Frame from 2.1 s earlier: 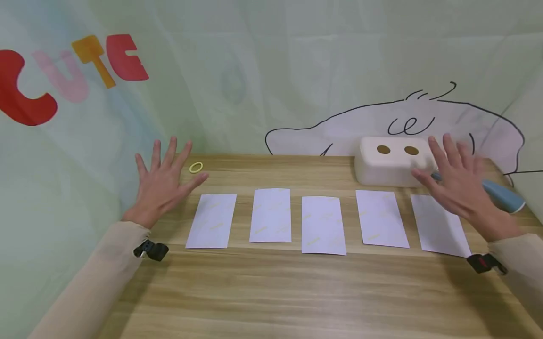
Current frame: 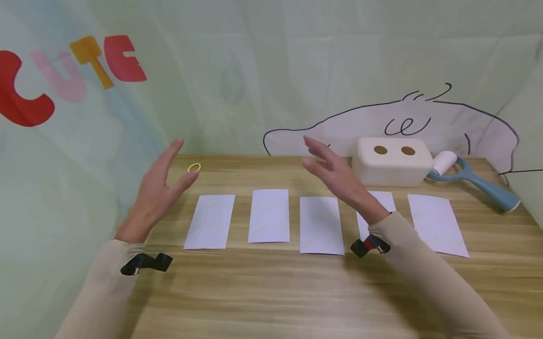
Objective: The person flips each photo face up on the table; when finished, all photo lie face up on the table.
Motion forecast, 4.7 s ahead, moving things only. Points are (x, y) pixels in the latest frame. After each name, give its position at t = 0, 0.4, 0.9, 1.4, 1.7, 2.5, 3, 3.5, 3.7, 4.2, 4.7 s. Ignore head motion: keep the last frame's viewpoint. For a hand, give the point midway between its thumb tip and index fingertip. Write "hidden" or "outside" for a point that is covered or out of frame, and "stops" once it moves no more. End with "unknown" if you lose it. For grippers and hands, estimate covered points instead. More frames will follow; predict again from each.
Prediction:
left hand: (182, 156) (184, 169) (194, 186) (201, 196) (203, 206) (204, 231) (206, 236) (206, 233) (204, 230) (201, 227) (204, 226)
right hand: (294, 150) (269, 162) (251, 176) (236, 189) (228, 196) (222, 206) (222, 209) (222, 209) (224, 209) (224, 215) (218, 212)

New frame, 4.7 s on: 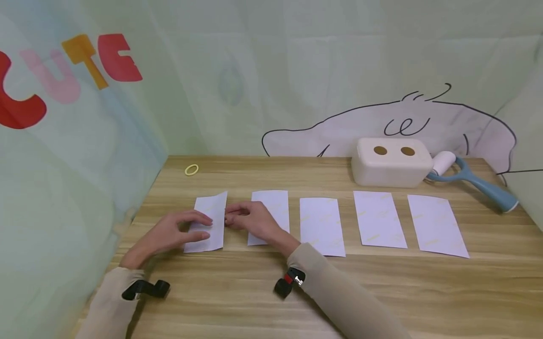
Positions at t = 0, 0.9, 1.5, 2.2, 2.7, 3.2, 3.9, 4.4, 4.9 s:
pink sunset silhouette photo: (206, 222) (205, 222) (202, 218) (198, 211) (203, 206) (205, 202) (208, 212) (208, 215) (207, 218)
left hand: (203, 228) (204, 218) (193, 212) (185, 207) (179, 203) (177, 203) (181, 210) (182, 215) (182, 215)
right hand: (216, 215) (213, 212) (205, 220) (199, 218) (207, 211) (213, 205) (215, 215) stops

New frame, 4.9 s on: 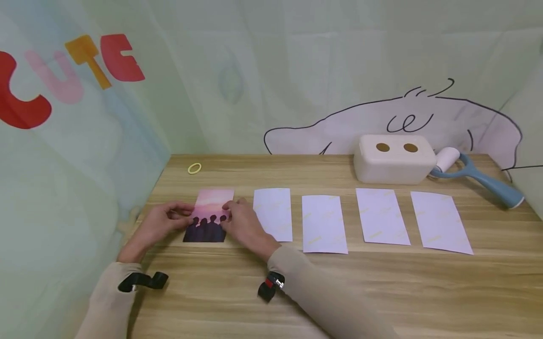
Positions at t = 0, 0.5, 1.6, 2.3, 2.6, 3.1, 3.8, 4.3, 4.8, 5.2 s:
left hand: (185, 214) (194, 203) (235, 205) (244, 210) (246, 214) (248, 224) stops
right hand: (214, 215) (223, 204) (271, 200) (279, 206) stops

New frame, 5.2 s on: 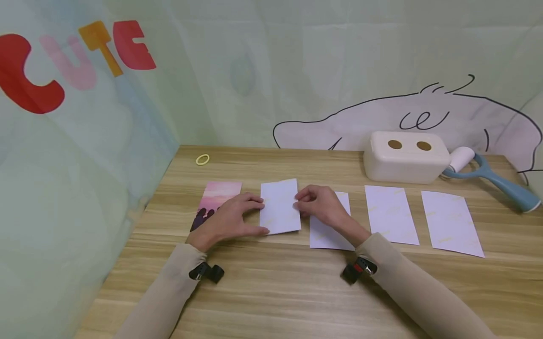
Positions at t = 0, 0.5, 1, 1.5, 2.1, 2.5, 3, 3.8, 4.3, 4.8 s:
autumn forest stream photo: (280, 206) (278, 202) (275, 202) (278, 199) (277, 199) (278, 197) (275, 190) (272, 191) (270, 202) (268, 206)
left hand: (257, 219) (258, 208) (260, 200) (260, 197) (258, 193) (255, 195) (246, 191) (242, 188) (245, 200) (244, 203)
right hand: (285, 202) (281, 191) (269, 190) (265, 187) (263, 193) (260, 196) (275, 187) (281, 185) (277, 197) (275, 202)

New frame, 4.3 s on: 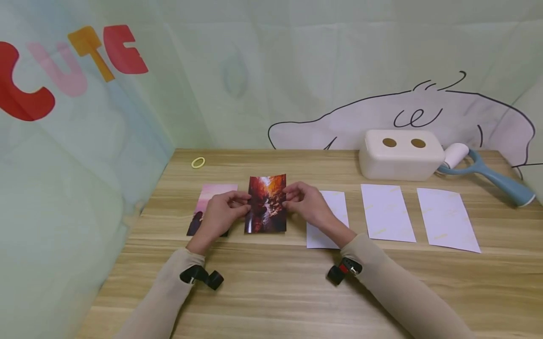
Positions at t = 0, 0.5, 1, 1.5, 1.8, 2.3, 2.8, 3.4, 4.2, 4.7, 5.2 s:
left hand: (241, 202) (240, 205) (239, 205) (239, 206) (239, 205) (258, 199) (279, 203) (302, 213) (310, 228) stops
right hand: (274, 198) (272, 203) (271, 204) (271, 205) (271, 205) (284, 196) (309, 194) (327, 196) (329, 200) stops

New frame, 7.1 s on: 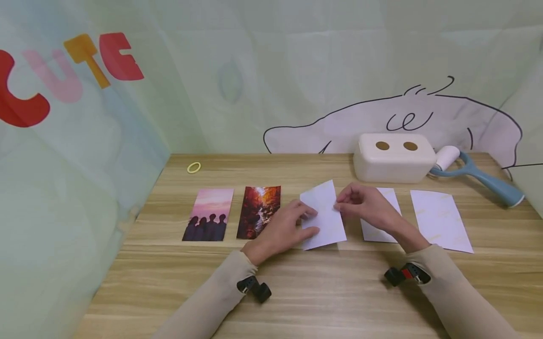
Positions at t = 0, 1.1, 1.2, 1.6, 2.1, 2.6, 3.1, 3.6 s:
family portrait photo: (322, 216) (313, 215) (314, 214) (318, 210) (320, 203) (315, 196) (314, 197) (315, 204)
left hand: (306, 222) (303, 205) (303, 204) (302, 202) (293, 201) (285, 194) (283, 192) (287, 202)
right hand: (326, 205) (307, 205) (307, 205) (305, 207) (313, 198) (322, 192) (321, 195) (321, 201)

